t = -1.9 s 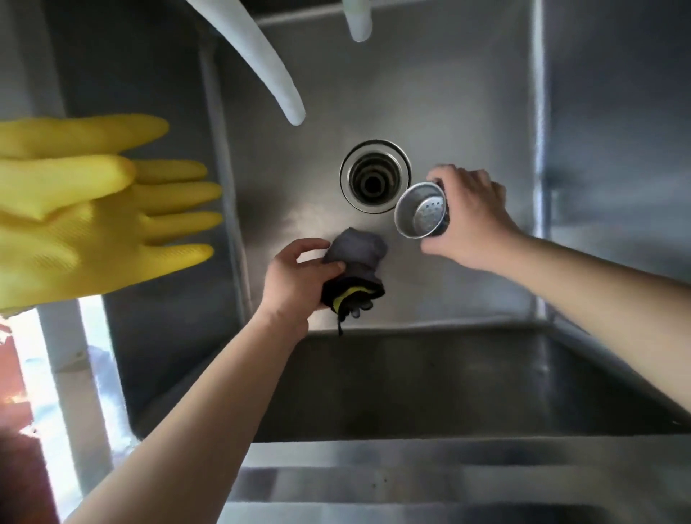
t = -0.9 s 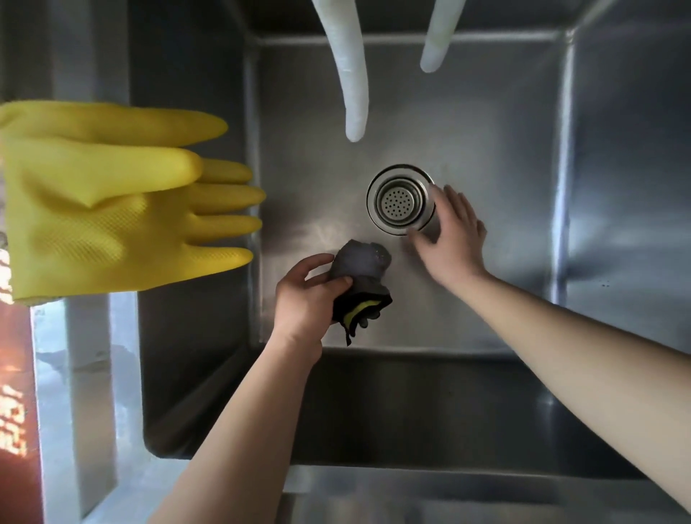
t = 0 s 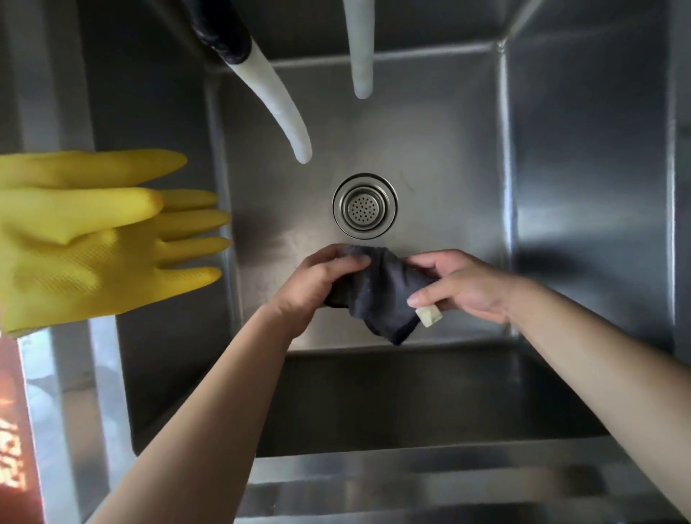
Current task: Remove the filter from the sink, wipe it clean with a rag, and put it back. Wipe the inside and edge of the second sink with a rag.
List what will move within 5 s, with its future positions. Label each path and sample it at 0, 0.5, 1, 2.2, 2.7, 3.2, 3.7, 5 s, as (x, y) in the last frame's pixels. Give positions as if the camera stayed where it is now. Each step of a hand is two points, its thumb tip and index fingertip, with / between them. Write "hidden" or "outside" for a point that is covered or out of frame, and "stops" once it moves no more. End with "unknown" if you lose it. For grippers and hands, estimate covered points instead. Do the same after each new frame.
dark gray and yellow rag: (380, 290) (400, 126) (405, 167) (431, 414) outside outside (683, 6) outside
left hand: (369, 262)/(368, 259) (354, 167)/(364, 127) (292, 311)/(268, 272) (373, 409)/(375, 383) (515, 416)/(495, 393) outside/(645, 293) outside/(632, 291) outside
right hand: (411, 307)/(390, 278) (442, 150)/(421, 123) (379, 202)/(385, 157) (457, 447)/(436, 417) outside outside/(683, 190) (666, 26)/(634, 20) outside

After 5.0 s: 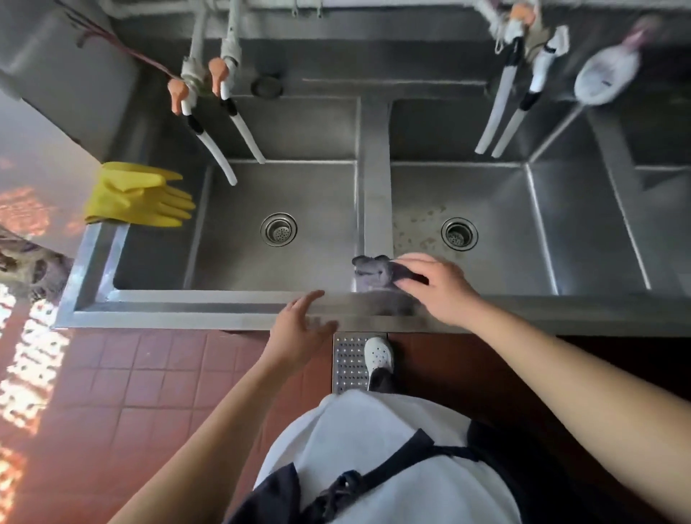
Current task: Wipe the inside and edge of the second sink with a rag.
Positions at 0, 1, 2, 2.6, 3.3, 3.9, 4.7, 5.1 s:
dark gray and yellow rag: (382, 274) (516, 289) (497, 235) (481, 222) (409, 214) (442, 180) (406, 183) (400, 203)
left hand: (337, 322)/(324, 290) (498, 299)/(503, 253) (473, 243)/(488, 216) (404, 174)/(380, 148) (399, 181)/(384, 149) stops
right hand: (397, 278)/(388, 262) (528, 278)/(514, 262) (520, 256)/(507, 241) (475, 217)/(476, 217) (406, 229)/(398, 217) (438, 188)/(437, 175) (406, 193)/(398, 182) (396, 215)/(386, 202)

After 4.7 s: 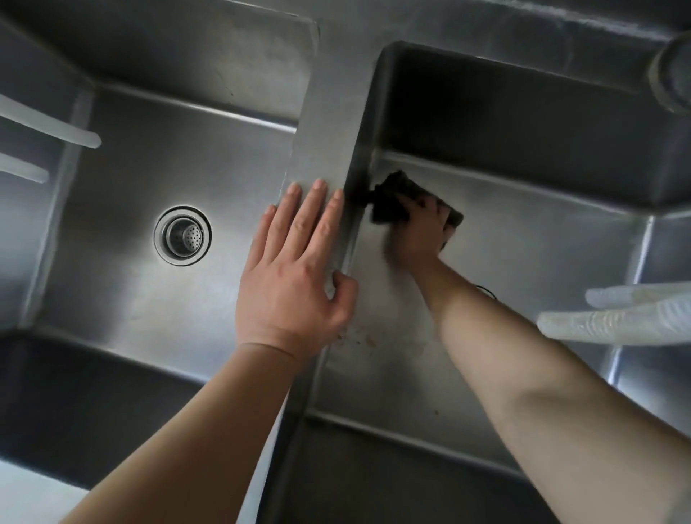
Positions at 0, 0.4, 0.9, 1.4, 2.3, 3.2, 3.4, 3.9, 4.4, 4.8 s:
dark gray and yellow rag: (409, 203) (387, 240) (353, 371) (354, 395) (329, 332) (324, 325) (291, 433) outside outside (406, 385)
left hand: (339, 274)/(330, 188) (333, 271)/(330, 189) (338, 270)/(331, 194) (282, 513)/(250, 453) (278, 519)/(260, 452) outside/(261, 451) outside/(261, 454) outside/(279, 485) outside/(292, 480) outside/(298, 476)
right hand: (404, 222)/(397, 195) (373, 259)/(364, 230) (369, 393)/(341, 385) (359, 413)/(332, 398) (325, 354)/(321, 330) (325, 345)/(319, 320) (308, 456)/(283, 426) outside outside (410, 467)/(389, 428)

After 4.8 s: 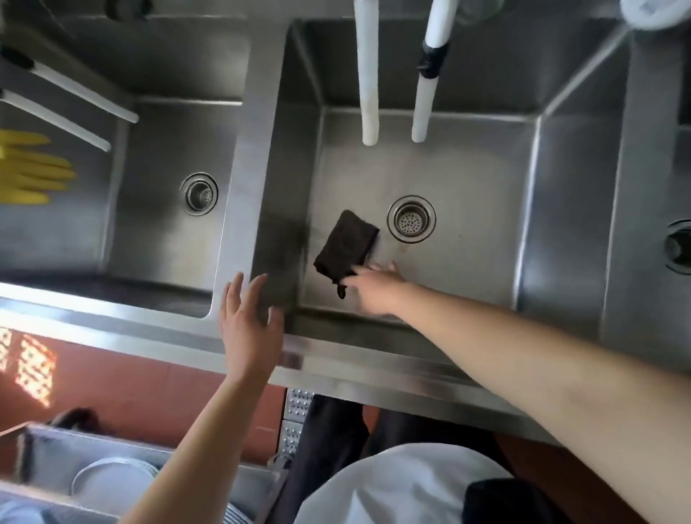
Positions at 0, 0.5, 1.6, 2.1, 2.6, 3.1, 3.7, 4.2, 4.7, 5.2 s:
dark gray and yellow rag: (347, 248) (341, 249) (399, 249) (406, 283) (326, 276) (327, 277) (385, 310) (490, 329) (449, 306) (484, 313)
left hand: (272, 311)/(266, 279) (361, 267)/(344, 242) (412, 251)/(401, 224) (405, 308)/(429, 290) (332, 302)/(344, 278) (356, 290)/(320, 259) (412, 331)/(391, 313) (494, 340)/(493, 336) (438, 326)/(451, 317) (472, 336)/(507, 327)
right hand: (353, 299)/(342, 284) (482, 279)/(488, 244) (586, 286)/(591, 241) (584, 287)/(589, 240) (547, 300)/(573, 247) (559, 349)/(633, 346) (562, 352)/(631, 348) (555, 350)/(632, 348) stops

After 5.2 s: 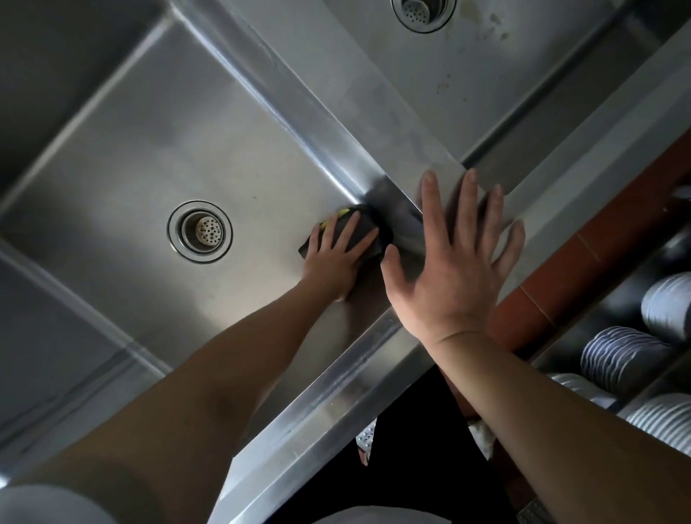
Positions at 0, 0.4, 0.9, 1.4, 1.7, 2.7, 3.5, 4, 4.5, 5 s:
dark gray and yellow rag: (345, 237) (342, 231) (252, 291) (234, 159) (304, 259) (181, 56) (277, 181) (155, 52) outside outside
left hand: (358, 265)/(372, 227) (358, 252)/(378, 230) (250, 326)/(272, 284) (263, 170)/(241, 138) (314, 287)/(322, 258) (212, 64)/(179, 39) (295, 206)/(285, 166) (164, 83)/(145, 47) outside (197, 8)/outside
right hand: (394, 243)/(440, 175) (392, 247)/(439, 174) (395, 244)/(439, 175) (396, 245)/(441, 175) (390, 252)/(425, 184) (251, 38)/outside (250, 41)/outside (240, 35)/outside (231, 30)/outside (260, 11)/outside

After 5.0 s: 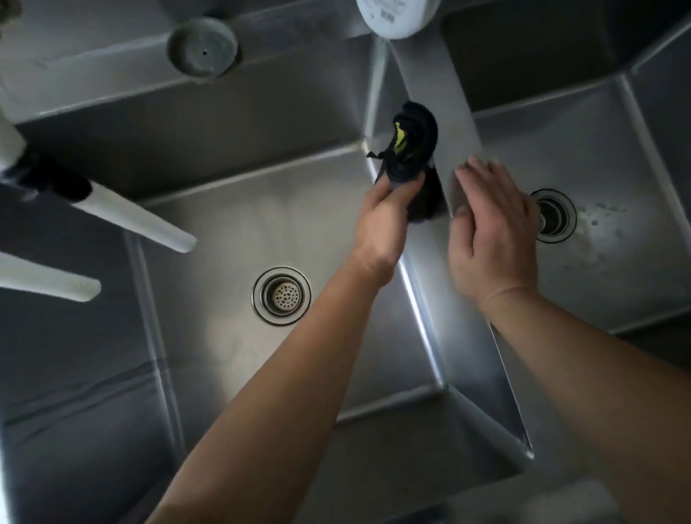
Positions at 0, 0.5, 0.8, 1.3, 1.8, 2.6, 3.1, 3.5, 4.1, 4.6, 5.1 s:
dark gray and yellow rag: (411, 158) (471, 378) (470, 470) outside outside outside outside (322, 514) (326, 262) (284, 364) (296, 265)
left hand: (417, 182)/(426, 177) (452, 379)/(456, 364) (482, 509)/(490, 500) outside outside outside outside outside/(146, 496) outside outside outside
right hand: (464, 209)/(461, 172) (470, 264)/(465, 224) (469, 399)/(465, 361) outside/(275, 514) outside outside unknown

